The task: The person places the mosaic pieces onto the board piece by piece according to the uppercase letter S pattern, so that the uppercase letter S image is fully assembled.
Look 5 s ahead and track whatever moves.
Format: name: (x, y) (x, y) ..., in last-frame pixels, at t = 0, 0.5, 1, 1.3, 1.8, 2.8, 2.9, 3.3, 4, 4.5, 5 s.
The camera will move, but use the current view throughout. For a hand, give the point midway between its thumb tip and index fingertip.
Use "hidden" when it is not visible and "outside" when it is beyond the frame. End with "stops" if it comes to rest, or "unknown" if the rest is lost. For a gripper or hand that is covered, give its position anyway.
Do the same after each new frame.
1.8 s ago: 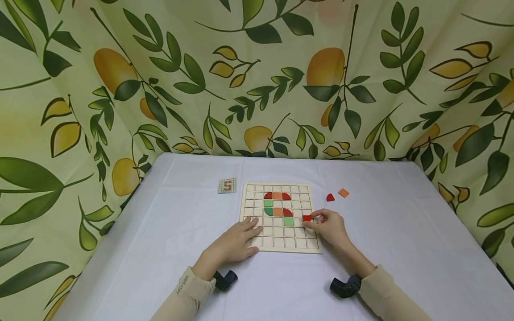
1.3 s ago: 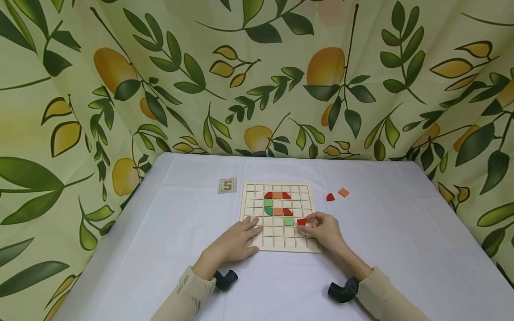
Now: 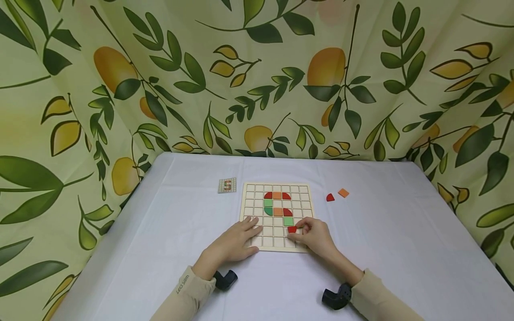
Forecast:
right hand: (295, 235) (293, 236) (295, 236) (295, 235) (294, 234) (300, 231) (302, 229) (310, 223) (328, 213) (337, 206) (345, 201)

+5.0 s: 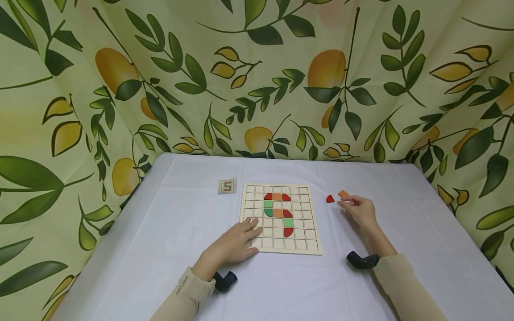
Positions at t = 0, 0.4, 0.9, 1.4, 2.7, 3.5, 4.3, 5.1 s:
orange square tile: (343, 194) (343, 194) (343, 193) (343, 194) (341, 196) (331, 204) (315, 212) (304, 218)
right hand: (345, 202) (350, 198) (351, 197) (351, 198) (349, 199) (338, 206) (323, 215) (311, 221)

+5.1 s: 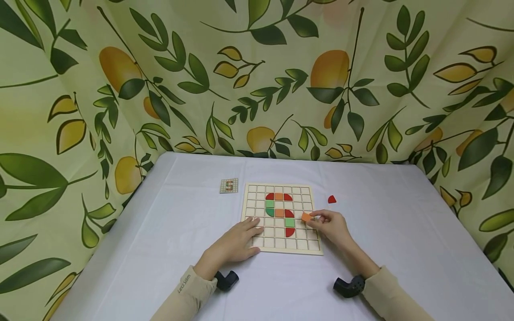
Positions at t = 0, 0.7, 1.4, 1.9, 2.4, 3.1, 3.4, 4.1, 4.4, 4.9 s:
orange square tile: (306, 218) (295, 225) (286, 230) (283, 231) stops
right hand: (313, 221) (301, 229) (290, 235) (287, 236) (285, 235) (285, 235) (286, 235) (298, 228) (309, 220) (321, 212)

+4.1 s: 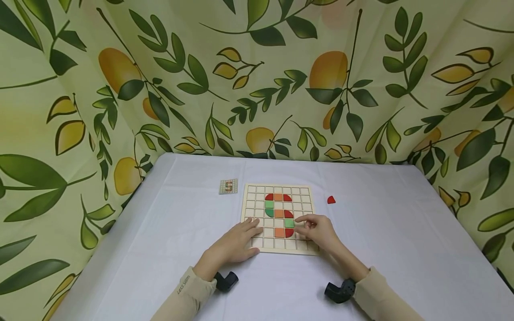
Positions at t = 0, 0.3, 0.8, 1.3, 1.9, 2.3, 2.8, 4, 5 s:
right hand: (298, 228) (308, 220) (320, 212) (329, 207) (336, 202) (336, 202) (336, 203) (336, 203) (329, 207)

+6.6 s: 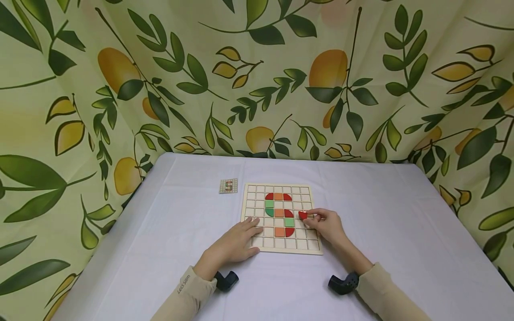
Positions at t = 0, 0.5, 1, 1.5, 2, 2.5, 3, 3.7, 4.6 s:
red quarter-circle tile: (303, 215) (297, 217) (292, 221) (287, 224) (282, 228) (276, 230) (274, 230) (270, 231) hidden
right hand: (309, 219) (304, 222) (298, 225) (293, 228) (287, 232) (281, 233) (278, 234) (274, 236) unknown

